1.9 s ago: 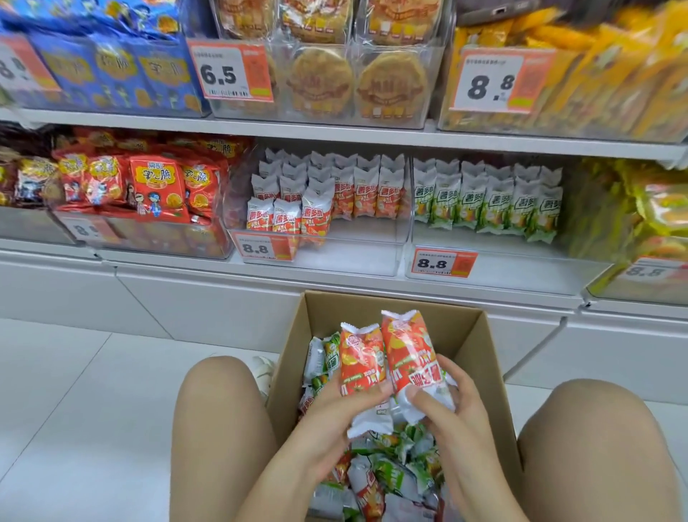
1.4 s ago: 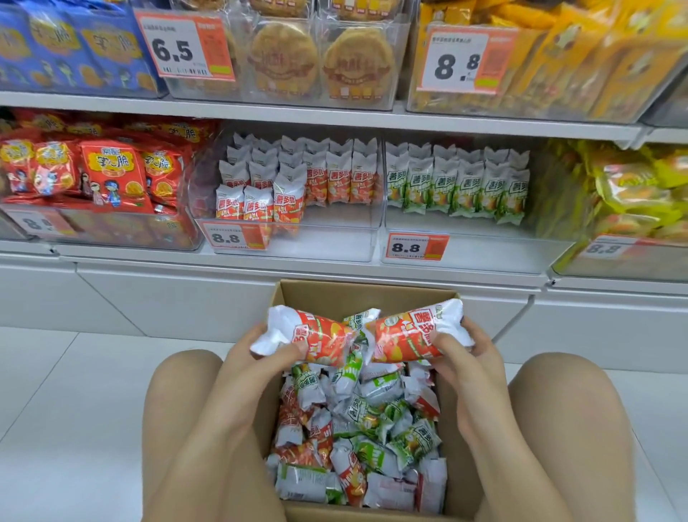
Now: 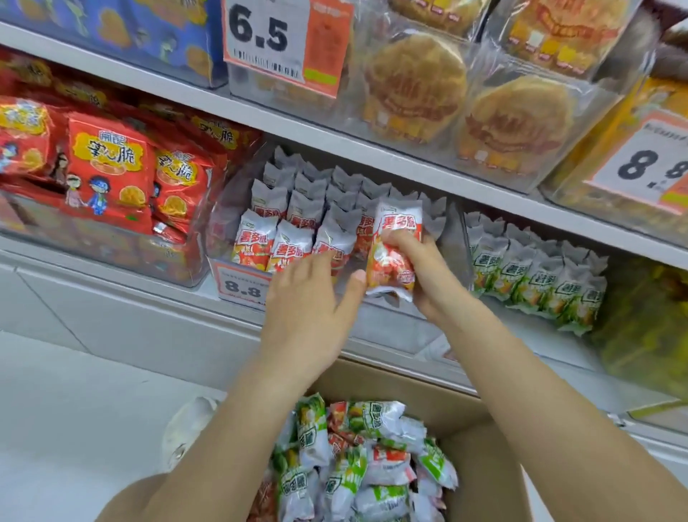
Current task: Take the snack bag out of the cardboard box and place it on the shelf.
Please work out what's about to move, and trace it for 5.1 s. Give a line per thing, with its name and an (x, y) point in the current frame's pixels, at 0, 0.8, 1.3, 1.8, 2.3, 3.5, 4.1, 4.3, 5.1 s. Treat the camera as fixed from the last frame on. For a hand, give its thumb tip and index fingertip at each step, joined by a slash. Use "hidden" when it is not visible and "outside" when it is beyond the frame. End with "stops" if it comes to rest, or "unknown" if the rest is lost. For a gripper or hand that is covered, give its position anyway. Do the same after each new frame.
red and white snack bag: (392, 250) (367, 263) (364, 264) (365, 270) stops
red and white snack bag: hidden hidden hidden hidden (345, 444) (355, 444) (398, 469) (423, 477) (421, 439)
red and white snack bag: outside outside outside outside outside outside (450, 497) (472, 507) (442, 458)
left hand: (357, 269)/(329, 248) (354, 302)/(326, 268) (355, 303)/(329, 272) (393, 365)/(384, 350) (299, 511)/(286, 499) (353, 460)/(346, 425) (393, 454)/(386, 463) (407, 463)/(408, 465) (396, 418)/(421, 414)
right hand: (378, 237)/(386, 229) (351, 268)/(358, 250) (345, 253)/(357, 257) (433, 417)/(424, 412) outside outside/(417, 520) (486, 514)/(469, 511) (508, 517)/(494, 521) (451, 429)/(440, 427)

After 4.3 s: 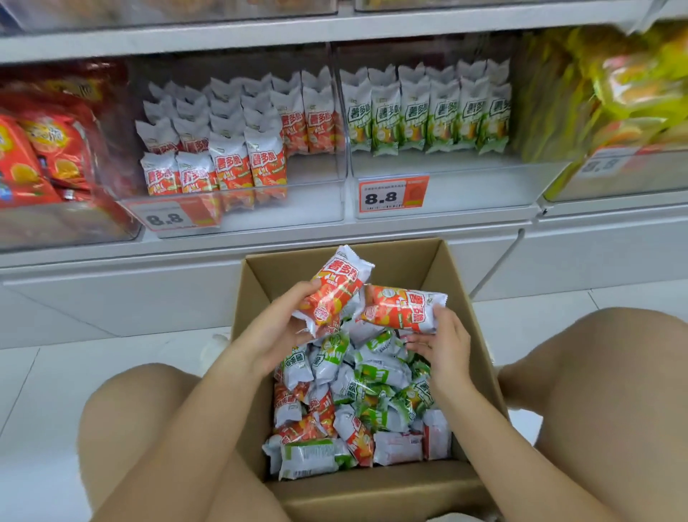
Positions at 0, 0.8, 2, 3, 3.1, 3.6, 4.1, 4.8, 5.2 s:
red and white snack bag: (267, 165) (267, 165) (261, 155) (269, 174) (269, 174) (268, 180) (267, 184) (273, 193) (273, 193)
red and white snack bag: (333, 291) (310, 260) (286, 146) (302, 165) (303, 165) (301, 168) (301, 156) stops
red and white snack bag: (402, 308) (349, 275) hidden (301, 126) (302, 127) (294, 125) (295, 121) stops
left hand: (325, 288)/(334, 293) (297, 257)/(318, 249) (228, 120)/(226, 111) (248, 155)/(236, 132) (249, 159)/(239, 134) (244, 161)/(235, 140) (239, 168)/(230, 145) (324, 263)/(322, 258) (295, 418)/(292, 418)
right hand: (433, 305)/(421, 311) (350, 252)/(350, 258) (261, 146)/(295, 130) (297, 186)/(301, 167) (297, 186)/(303, 165) (289, 185)/(304, 173) (290, 178)/(300, 164) (386, 332)/(384, 327) (382, 427)/(388, 426)

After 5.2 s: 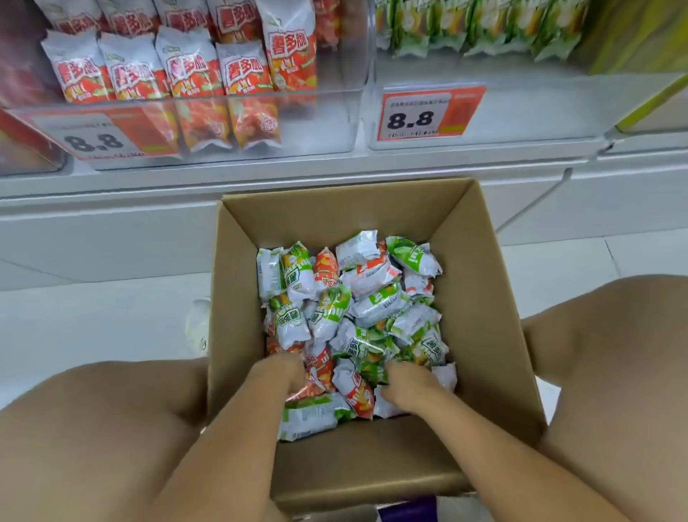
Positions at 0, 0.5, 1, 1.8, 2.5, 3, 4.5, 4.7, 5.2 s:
red and white snack bag: (290, 45) (290, 45) (290, 45) (290, 45) (290, 45) (290, 45) (280, 46) (280, 45) (273, 36)
red and white snack bag: (306, 387) (309, 396) (305, 406) (337, 329) (307, 237) outside outside outside outside
red and white snack bag: (354, 390) (348, 376) (346, 377) (424, 335) (404, 208) outside (321, 38) (320, 44) (319, 38)
left hand: (291, 378)/(288, 376) (330, 391)/(294, 390) (324, 411)/(310, 413) (328, 335)/(323, 317) (307, 199)/(298, 173) outside (302, 65)/(267, 9) (275, 63)/(266, 5) outside
right hand: (386, 386)/(391, 383) (339, 399)/(354, 383) (342, 396)/(352, 368) (424, 310)/(400, 305) (401, 196)/(400, 162) outside (333, 21)/outside (322, 34)/outside (324, 44)/outside

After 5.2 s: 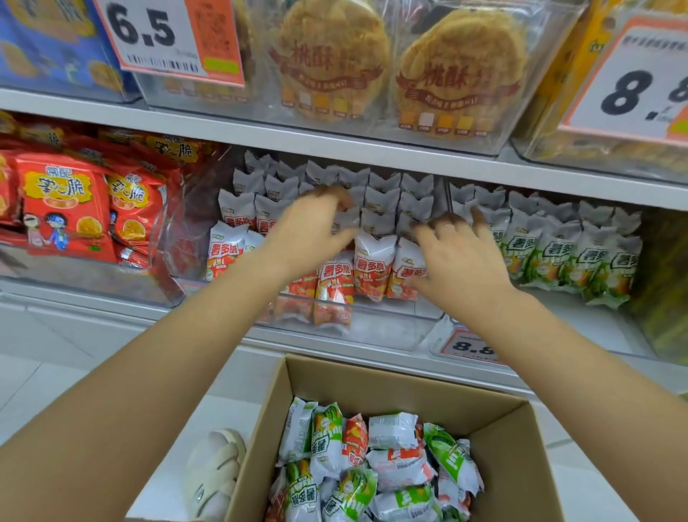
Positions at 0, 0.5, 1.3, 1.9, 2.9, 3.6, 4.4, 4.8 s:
red and white snack bag: (334, 288) (334, 288) (336, 258) stops
red and white snack bag: (298, 293) (298, 293) (298, 293) (305, 258) (298, 256) stops
red and white snack bag: (225, 250) (225, 250) hidden hidden (227, 267) (230, 259) (229, 251) (229, 262)
left hand: (361, 233)/(350, 201) (331, 298)/(319, 247) (341, 269)/(315, 214) (301, 279)/(303, 216) (260, 265)/(248, 212) (221, 276)/(237, 216) (242, 269)/(225, 202) (238, 249)/(262, 199)
right hand: (410, 276)/(417, 228) (417, 305)/(450, 241) (416, 302)/(441, 245) (417, 302)/(432, 250) (398, 322)/(419, 270) (395, 334)/(421, 283) (398, 335)/(428, 274) (397, 334)/(427, 274)

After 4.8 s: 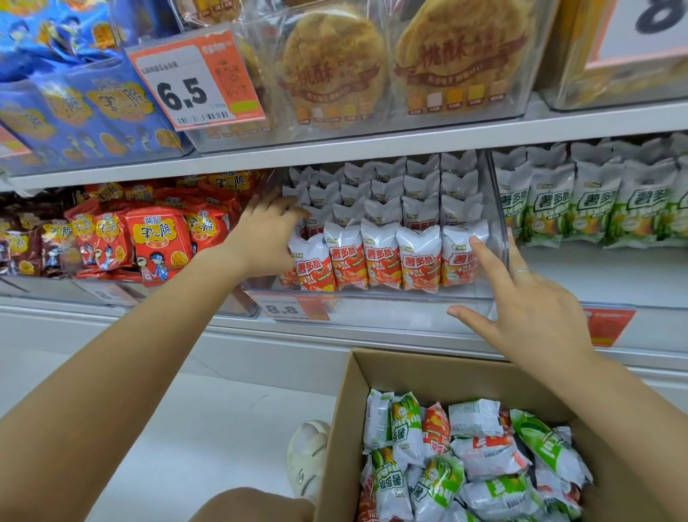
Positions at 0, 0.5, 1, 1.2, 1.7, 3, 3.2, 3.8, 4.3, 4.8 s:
red and white snack bag: hidden hidden outside outside outside outside outside outside (381, 431) (471, 250)
red and white snack bag: (489, 455) (489, 455) (489, 455) (489, 455) (489, 455) (479, 456) (479, 466) (456, 486) (453, 373) (554, 276)
red and white snack bag: (288, 271) (284, 263) (279, 254) stops
left hand: (293, 259)/(307, 209) (324, 279)/(308, 228) (368, 329)/(364, 307) (417, 481)/(402, 480) outside (444, 521)/(449, 514) (433, 507)/(447, 482) (377, 466)/(427, 448) (410, 364)/(435, 348) (470, 255)/(457, 219)
right hand: (452, 318)/(477, 253) (453, 311)/(477, 253) (497, 409)/(486, 389) outside/(520, 503) outside (489, 461)/(503, 442) (492, 471)/(497, 471) outside (444, 362)/(452, 333) (561, 294)/(566, 232)

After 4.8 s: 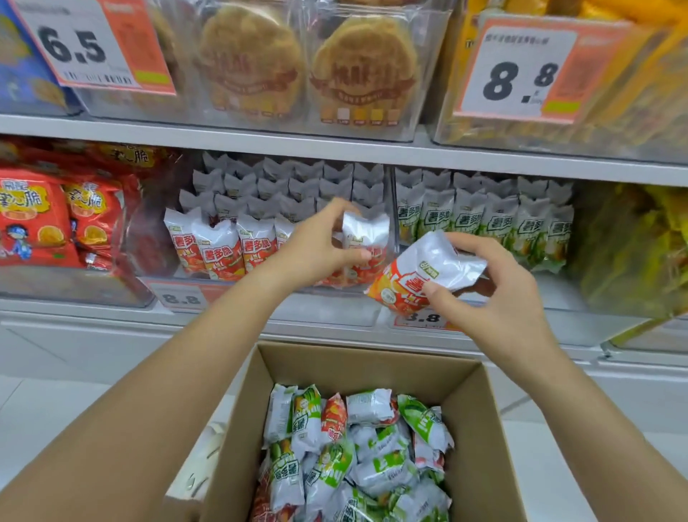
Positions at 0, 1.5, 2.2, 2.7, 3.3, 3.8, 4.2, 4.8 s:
red and white snack bag: (364, 248) (367, 285) (367, 285) (373, 282) (370, 272) (363, 282) stops
red and white snack bag: (425, 273) (372, 258) (327, 284) (320, 290) (319, 287) (321, 281) stops
green and white snack bag: hidden hidden hidden hidden hidden outside outside (373, 518)
green and white snack bag: (419, 500) (419, 500) (419, 500) (419, 500) (419, 500) (419, 500) (419, 500) (395, 481)
left hand: (369, 255)/(361, 222) (381, 288)/(374, 249) (355, 267)/(351, 222) (376, 277)/(368, 245) (383, 248)/(371, 219) (341, 423)/(341, 402) (336, 518)/(355, 491) outside/(365, 493)
right hand: (425, 286)/(432, 238) (373, 285)/(392, 221) (376, 313)/(397, 253) (376, 311)/(396, 250) (378, 317)/(395, 258) (398, 449)/(394, 416) outside/(421, 483) (391, 502)/(402, 461)

